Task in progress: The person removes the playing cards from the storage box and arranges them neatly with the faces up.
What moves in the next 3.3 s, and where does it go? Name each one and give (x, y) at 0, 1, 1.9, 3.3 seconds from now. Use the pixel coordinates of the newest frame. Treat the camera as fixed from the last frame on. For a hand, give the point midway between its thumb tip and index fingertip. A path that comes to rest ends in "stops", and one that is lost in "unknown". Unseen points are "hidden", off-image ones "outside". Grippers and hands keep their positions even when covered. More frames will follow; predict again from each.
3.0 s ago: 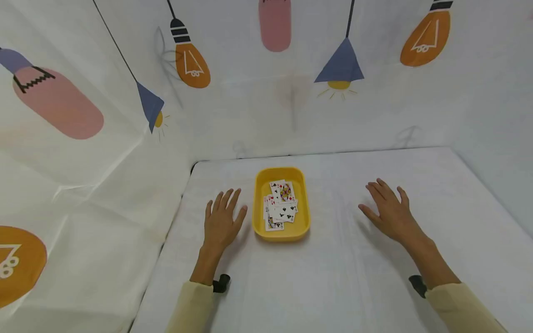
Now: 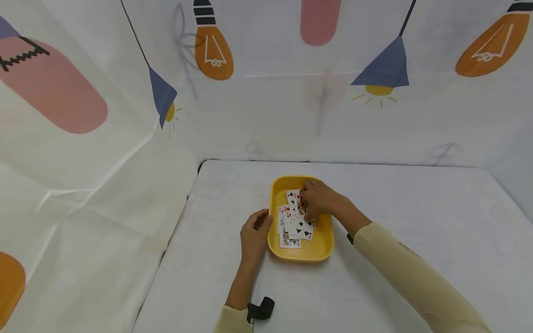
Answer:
queen of diamonds card: (303, 204) (308, 201) (340, 199) (340, 210)
right hand: (303, 210) (309, 206) (342, 205) (343, 216)

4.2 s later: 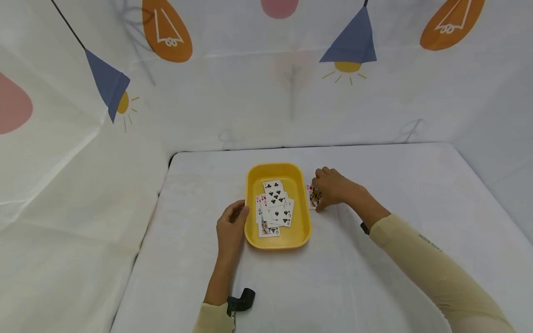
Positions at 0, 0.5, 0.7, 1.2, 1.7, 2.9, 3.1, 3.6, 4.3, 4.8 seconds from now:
eight of clubs card: (275, 192) (275, 192) (275, 192) (275, 192) (275, 192) (275, 195) (275, 195) (275, 193) (277, 190) (285, 188)

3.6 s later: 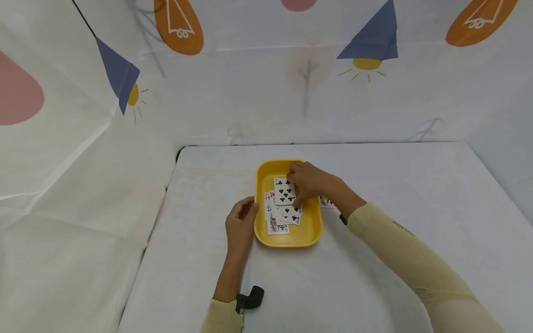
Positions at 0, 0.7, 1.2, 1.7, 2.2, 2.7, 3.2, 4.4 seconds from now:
eight of clubs card: (284, 191) (287, 188) (296, 186) (315, 185) (335, 185) (348, 188) (353, 193) (352, 196)
right hand: (291, 196) (292, 192) (301, 189) (320, 188) (339, 189) (353, 192) (358, 196) (354, 196)

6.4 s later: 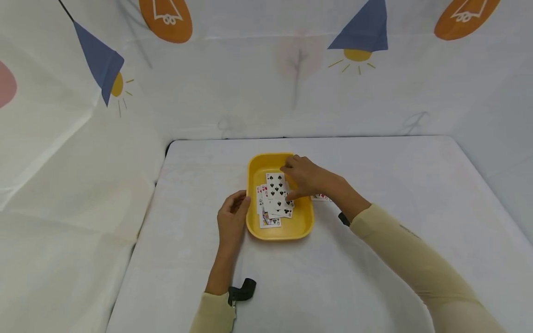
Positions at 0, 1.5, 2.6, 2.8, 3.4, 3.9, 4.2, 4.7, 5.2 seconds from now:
eight of spades card: (276, 185) (277, 184) (297, 174) (306, 174) (330, 176) (347, 178) (354, 181) (362, 184) (362, 186)
right hand: (284, 186) (283, 189) (303, 178) (312, 178) (336, 179) (354, 182) (362, 184) (370, 187) (369, 190)

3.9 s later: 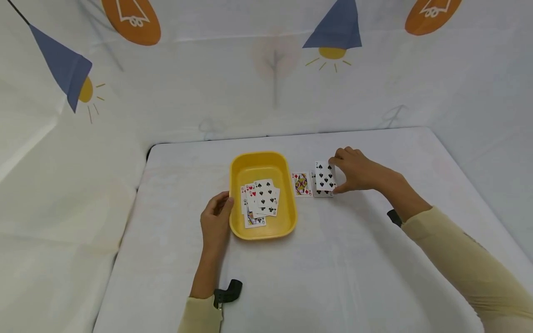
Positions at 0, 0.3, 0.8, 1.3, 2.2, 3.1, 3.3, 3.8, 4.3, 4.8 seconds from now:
eight of spades card: (326, 176) (333, 178) (341, 181) (341, 183) (338, 184) (335, 191) stops
right hand: (335, 179) (343, 181) (351, 183) (350, 186) (348, 184) (310, 180) (301, 180) (281, 186) (271, 192) (270, 197)

